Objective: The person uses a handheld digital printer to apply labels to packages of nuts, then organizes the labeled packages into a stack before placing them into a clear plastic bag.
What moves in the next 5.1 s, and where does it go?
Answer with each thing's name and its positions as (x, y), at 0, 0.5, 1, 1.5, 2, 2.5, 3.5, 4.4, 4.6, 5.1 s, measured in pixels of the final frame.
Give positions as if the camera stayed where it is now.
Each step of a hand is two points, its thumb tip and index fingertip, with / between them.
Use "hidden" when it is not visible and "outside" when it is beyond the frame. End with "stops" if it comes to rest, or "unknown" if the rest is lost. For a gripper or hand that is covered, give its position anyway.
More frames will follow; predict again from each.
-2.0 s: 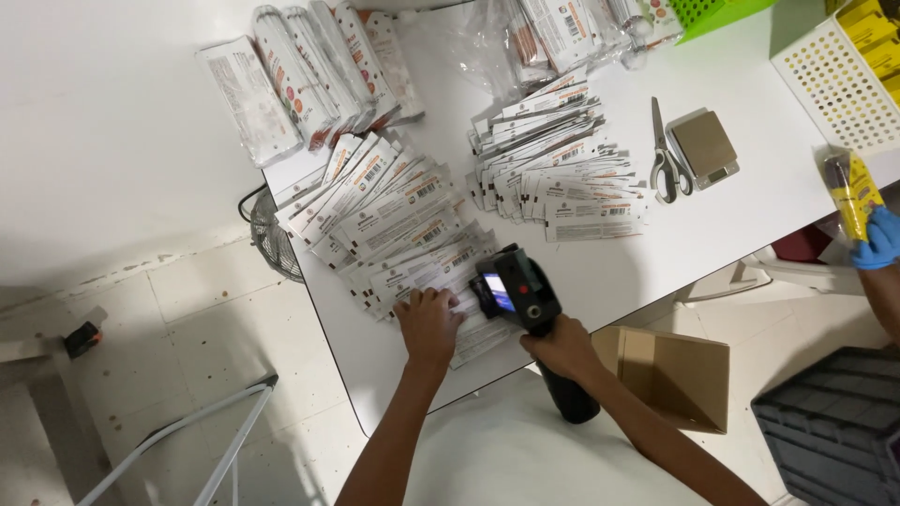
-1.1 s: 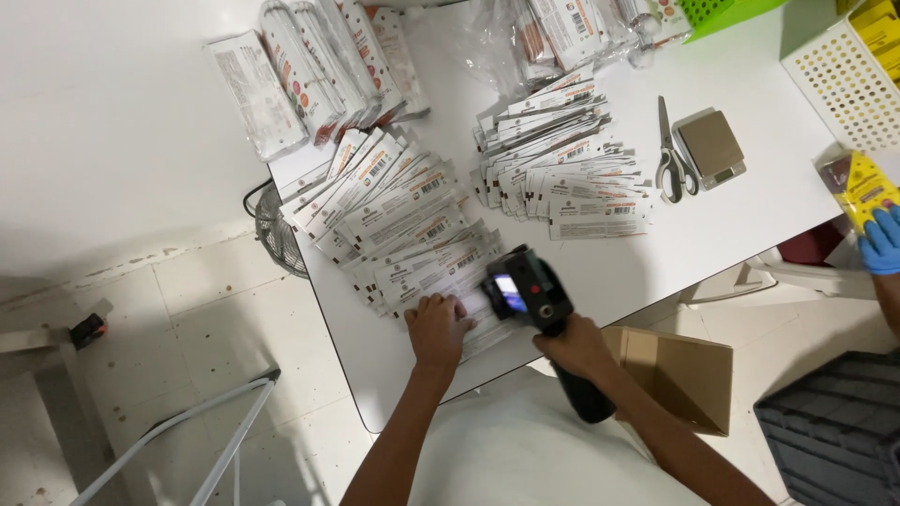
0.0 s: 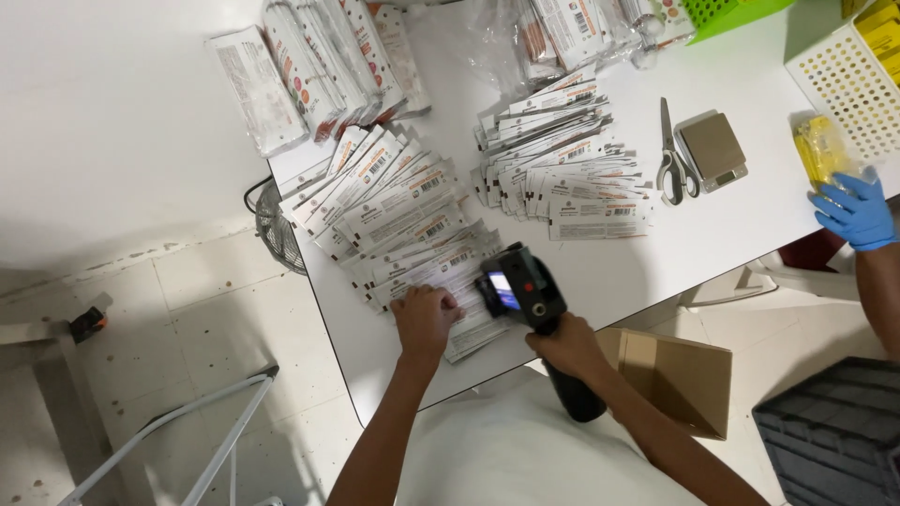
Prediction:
black handheld printer: (529, 295) (544, 288) (573, 276) (525, 294) (527, 296) (578, 272) (594, 273) (554, 297) (521, 303) (590, 281)
white nut packet: (468, 309) (446, 262) (438, 269) (438, 269) hidden hidden hidden hidden hidden hidden
white nut packet: hidden (472, 317) (489, 306) (467, 307) (457, 287) (447, 273) hidden hidden hidden hidden
white nut packet: hidden hidden hidden hidden hidden (491, 305) (453, 264) (432, 237) stops
white nut packet: hidden hidden hidden hidden hidden hidden (485, 313) (484, 319) (474, 328) (491, 317)
left hand: (460, 311)/(451, 309) (421, 286)/(415, 274) (447, 300)/(443, 300) (460, 309)/(452, 307) (451, 303)/(441, 293) (454, 306)/(450, 307) (424, 270)/(412, 270) (475, 330)/(463, 305) (476, 334)/(466, 309) (463, 312)/(453, 311)
right hand: (529, 340)/(543, 344) (542, 337)/(556, 348) (560, 324)/(573, 338) (526, 341)/(542, 346) (530, 343)/(544, 349) (568, 320)/(580, 331) (579, 323)/(592, 338) (544, 342)/(559, 357) (520, 349)/(538, 361) (573, 326)/(587, 341)

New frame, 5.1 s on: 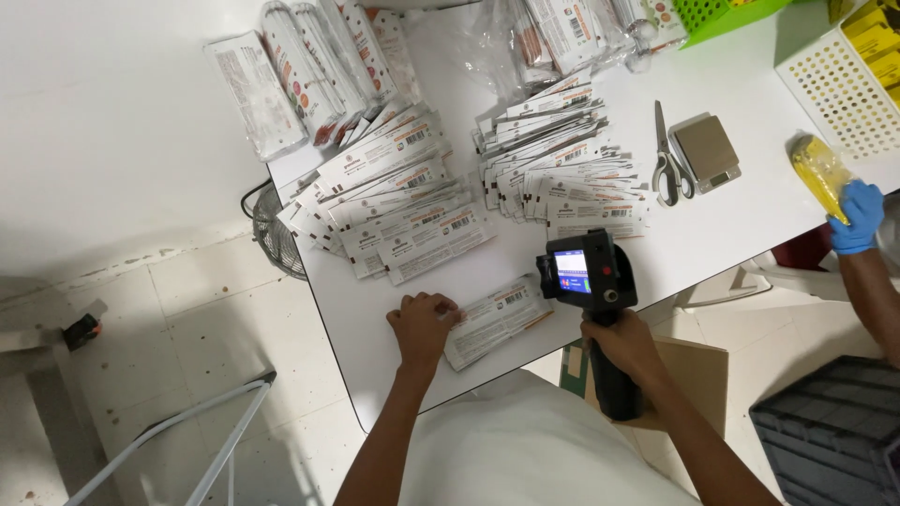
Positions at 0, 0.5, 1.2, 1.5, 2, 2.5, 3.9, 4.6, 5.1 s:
black handheld printer: (591, 280) (553, 292) (586, 269) (590, 271) (587, 276) (517, 296) (520, 298) (518, 300) (550, 282)
white nut packet: (492, 316) (434, 271) (429, 275) (429, 275) (429, 275) hidden hidden hidden hidden
white nut packet: hidden (483, 323) (483, 323) (483, 323) (479, 292) (427, 270) hidden hidden hidden
white nut packet: hidden hidden hidden hidden hidden hidden (471, 322) (471, 318) (443, 271)
left hand: (465, 312)/(454, 311) (444, 300)/(428, 288) (600, 376)/(582, 322) (533, 347)/(513, 339) (439, 296)/(439, 300) (459, 316)/(450, 309) (458, 318)/(451, 314) (465, 322)/(451, 313) (416, 294)/(409, 288)
right hand: (575, 325)/(588, 339) (547, 343)/(561, 351) (570, 312)/(583, 328) (578, 319)/(583, 327) (568, 323)/(585, 334) (521, 344)/(537, 349) (525, 345)/(540, 352) (525, 348)/(538, 351) (546, 331)/(563, 343)

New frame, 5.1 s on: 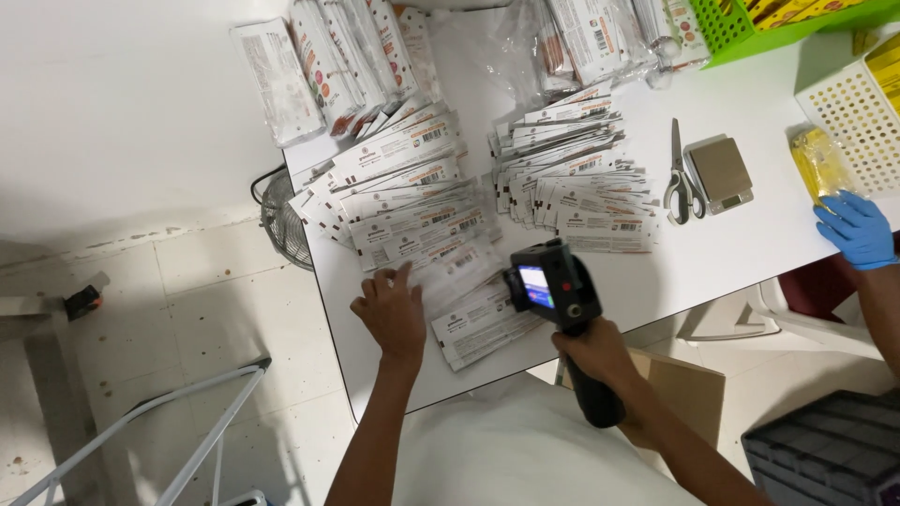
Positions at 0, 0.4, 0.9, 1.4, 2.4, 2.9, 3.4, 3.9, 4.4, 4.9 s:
black handheld printer: (557, 291) (554, 290) (527, 301) (589, 278) (572, 288) (571, 286) (520, 307) (591, 283) (565, 292) (563, 286)
white nut packet: hidden hidden hidden (488, 295) (456, 262) (450, 270) hidden hidden hidden hidden
white nut packet: hidden hidden hidden hidden hidden (486, 305) (466, 310) (447, 272) hidden hidden
white nut packet: hidden hidden hidden hidden hidden hidden hidden (496, 309) (452, 264) (445, 270)
left hand: (422, 292)/(415, 286) (454, 310)/(453, 314) (463, 319)/(454, 308) (444, 301)/(437, 301) (441, 298)/(431, 283) (453, 308)/(451, 312) (465, 322)/(454, 307) (458, 323)/(453, 317) (425, 294)/(417, 286) (456, 311)/(453, 314)
right hand: (549, 339)/(565, 352) (551, 337)/(567, 348) (531, 350)/(543, 358) (574, 328)/(588, 344) (562, 338)/(575, 350) (562, 332)/(575, 339) (525, 353)/(539, 362) (579, 328)/(588, 343) (554, 342)/(569, 350) (557, 332)/(570, 342)

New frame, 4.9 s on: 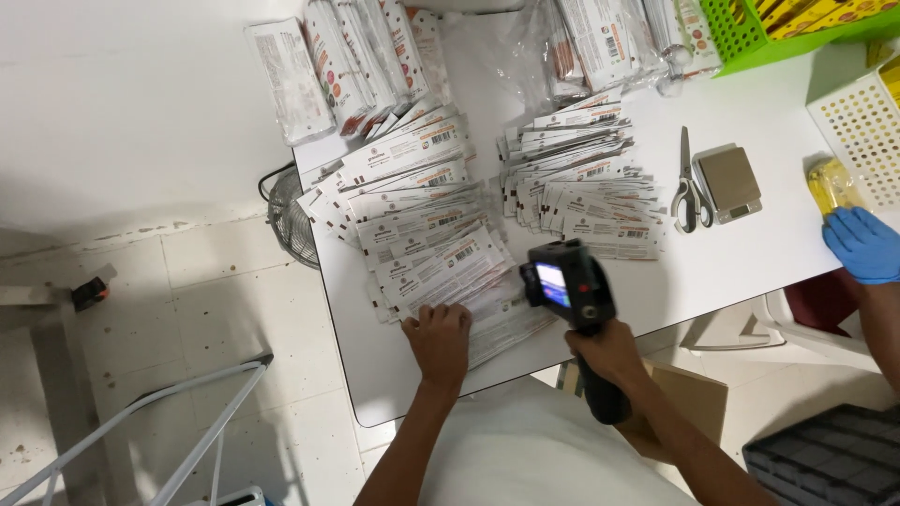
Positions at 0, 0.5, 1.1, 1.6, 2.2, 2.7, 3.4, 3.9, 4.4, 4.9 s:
black handheld printer: (571, 291) (532, 305) (537, 308) (585, 288) (556, 296) (605, 295) (609, 298) (527, 309) (570, 295) (580, 288)
white nut packet: hidden hidden hidden (503, 309) (458, 249) stops
white nut packet: hidden hidden hidden hidden (490, 307) (502, 309) (503, 311) (447, 276) hidden hidden
white nut packet: hidden hidden hidden hidden hidden hidden hidden (479, 333) (469, 268) (462, 266)
left hand: (463, 313)/(459, 315) (478, 328)/(468, 317) (464, 320)/(449, 306) (468, 323)/(461, 323) (472, 321)/(469, 318) (465, 314)/(465, 313) (466, 315)/(466, 317) (474, 325)/(467, 315) (450, 302)/(439, 286) (462, 306)/(456, 306)
right hand: (564, 337)/(576, 347) (535, 353)/(550, 357) (541, 356)/(555, 364) (575, 336)/(587, 348) (558, 342)/(570, 348) (586, 340)/(599, 350) (590, 344)/(597, 359) (533, 356)/(545, 363) (562, 343)/(574, 357) (571, 339)/(581, 345)

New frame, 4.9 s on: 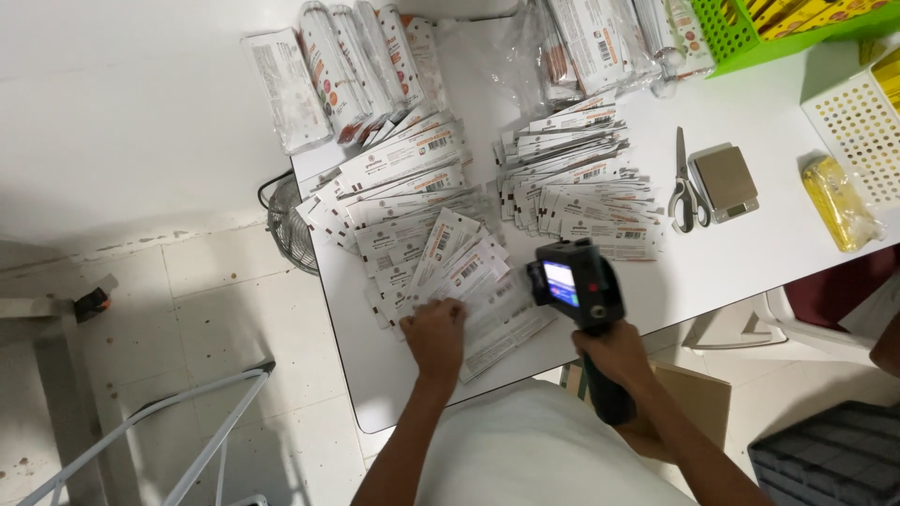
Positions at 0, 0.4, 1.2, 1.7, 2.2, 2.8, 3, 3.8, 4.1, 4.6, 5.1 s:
black handheld printer: (579, 290) (610, 299) (602, 320) (537, 328) (556, 323) (606, 313) (615, 317) (618, 331) (574, 330) (576, 317) (537, 330)
white nut packet: (446, 239) (446, 239) (445, 193) stops
white nut packet: (492, 306) (455, 266) (461, 226) (445, 238) stops
white nut packet: hidden (526, 315) (526, 315) (491, 347) (461, 277) (456, 278) (456, 278) (456, 278) hidden hidden hidden
white nut packet: hidden hidden hidden hidden (493, 350) (514, 335) (516, 334) (504, 310) (460, 279) (458, 278) hidden
left hand: (462, 310)/(456, 310) (506, 322)/(488, 288) (459, 269)/(448, 225) (481, 345)/(470, 336) (469, 326)/(456, 307) (476, 336)/(472, 327) (474, 338)/(470, 329) (463, 319)/(460, 314) (472, 324)/(456, 310) (472, 332)/(469, 328) (480, 344)/(472, 334)
right hand: (571, 340)/(582, 347) (596, 344)/(600, 362) (583, 367)/(591, 387) (539, 378)/(549, 387) (549, 376)/(560, 384) (585, 356)/(596, 375) (594, 361)/(601, 382) (594, 378)/(603, 401) (565, 381)/(575, 396) (565, 367)/(575, 379) (539, 380)/(548, 385)

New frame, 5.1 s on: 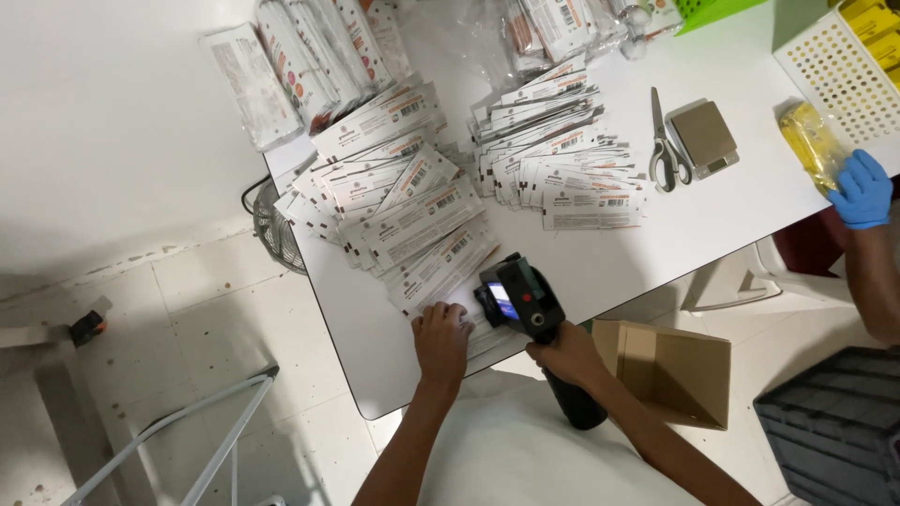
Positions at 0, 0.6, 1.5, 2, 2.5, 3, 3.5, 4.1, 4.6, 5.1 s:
black handheld printer: (525, 302) (535, 296) (569, 287) (556, 288) (520, 299) (562, 284) (561, 283) (525, 301) (528, 302) (566, 278)
white nut packet: (478, 320) (443, 267) hidden hidden hidden hidden hidden hidden hidden hidden
white nut packet: hidden (489, 330) (444, 261) (442, 270) hidden hidden hidden hidden hidden hidden
white nut packet: hidden hidden hidden hidden (482, 333) (452, 267) (445, 274) hidden hidden hidden
white nut packet: hidden hidden hidden hidden hidden hidden hidden hidden (482, 322) (463, 278)
left hand: (472, 323)/(463, 315) (472, 318)/(460, 305) (439, 300)/(430, 285) (466, 320)/(460, 319) (469, 319)/(459, 309) (445, 303)/(430, 292) (471, 324)/(462, 323) (473, 322)/(464, 313) (473, 326)/(460, 311) (439, 307)/(427, 306)
right hand: (531, 350)/(540, 355) (537, 347)/(548, 354) (564, 336)/(575, 340) (557, 333)/(567, 342) (525, 347)/(538, 352) (558, 336)/(570, 345) (561, 332)/(572, 340) (537, 344)/(549, 351) (540, 347)/(553, 353) (567, 330)/(582, 340)

